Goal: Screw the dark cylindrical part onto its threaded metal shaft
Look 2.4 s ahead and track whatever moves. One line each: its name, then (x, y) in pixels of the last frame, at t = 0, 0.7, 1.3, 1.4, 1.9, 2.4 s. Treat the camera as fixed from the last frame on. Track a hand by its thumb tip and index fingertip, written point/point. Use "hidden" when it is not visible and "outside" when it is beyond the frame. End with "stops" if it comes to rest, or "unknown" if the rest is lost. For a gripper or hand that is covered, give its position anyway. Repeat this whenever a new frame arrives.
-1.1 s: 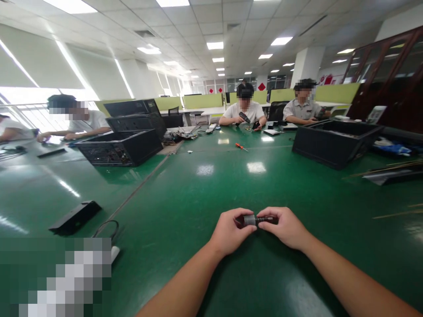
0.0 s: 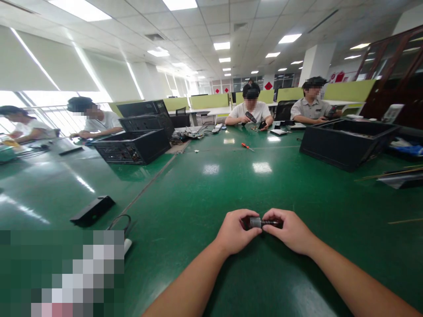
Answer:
right hand: (264, 227)/(262, 225) (268, 224)/(266, 220) (270, 223)/(268, 219) stops

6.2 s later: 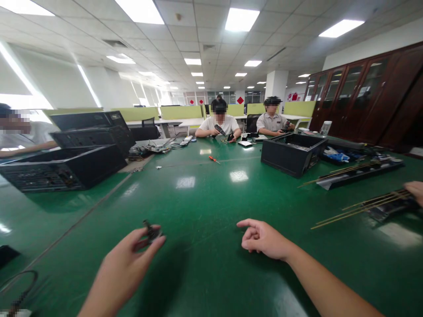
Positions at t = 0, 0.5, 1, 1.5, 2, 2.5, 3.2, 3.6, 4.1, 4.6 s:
dark cylindrical part with metal shaft: (152, 233) (228, 244) (231, 244) (232, 246) (231, 245) (231, 244) (229, 243) stops
left hand: (179, 226)/(176, 219) (229, 252)/(230, 239) (231, 254)/(233, 241) (231, 257)/(235, 242) (231, 255)/(234, 241) (230, 254)/(233, 241) (230, 253)/(232, 240) stops
right hand: (244, 245)/(237, 226) (241, 253)/(235, 226) (239, 251)/(234, 243) (238, 251)/(236, 247) (240, 249)/(238, 246) (241, 248)/(239, 245) (243, 247)/(240, 244) (243, 246)/(241, 243) (244, 244)/(242, 241) (245, 243)/(243, 239)

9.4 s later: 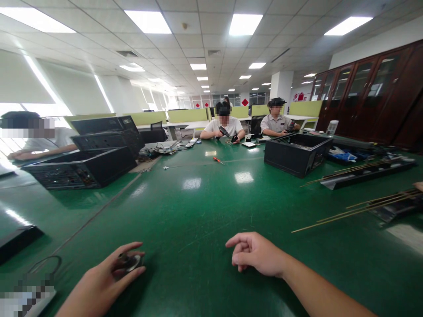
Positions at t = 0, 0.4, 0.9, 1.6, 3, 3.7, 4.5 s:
dark cylindrical part with metal shaft: (128, 262) (227, 249) (227, 255) stops
left hand: (159, 261)/(155, 243) (229, 258)/(231, 245) (225, 266)/(228, 252) (229, 265)/(230, 251) (228, 265)/(229, 251) stops
right hand: (233, 263)/(227, 249) (244, 257)/(237, 233) (240, 264)/(233, 247) (237, 261)/(231, 254) (236, 258)/(232, 256) stops

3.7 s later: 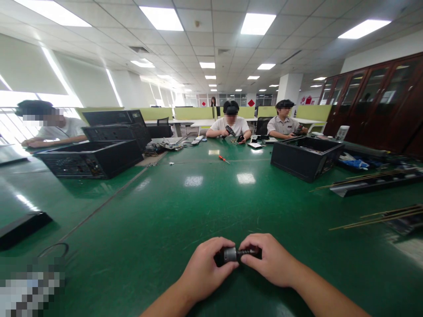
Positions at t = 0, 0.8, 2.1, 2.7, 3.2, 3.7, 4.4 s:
dark cylindrical part with metal shaft: (235, 254) (234, 253) (231, 250) (231, 250) stops
left hand: (233, 265)/(235, 251) (232, 263)/(234, 250) (229, 261)/(231, 246) (229, 259)/(231, 245) stops
right hand: (243, 258)/(239, 256) (244, 257)/(240, 255) (245, 255)/(242, 255) (245, 254)/(243, 255) (247, 253)/(245, 253) stops

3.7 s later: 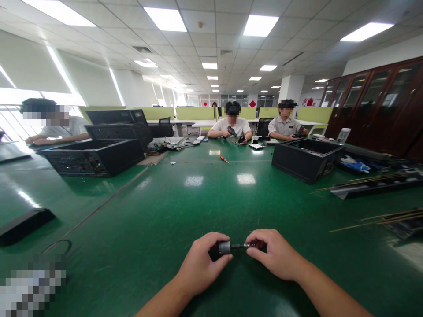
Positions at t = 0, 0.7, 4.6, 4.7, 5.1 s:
right hand: (249, 251)/(247, 251) (250, 251)/(247, 250) (248, 259)/(239, 240) (248, 257)/(239, 235) (255, 262)/(244, 229)

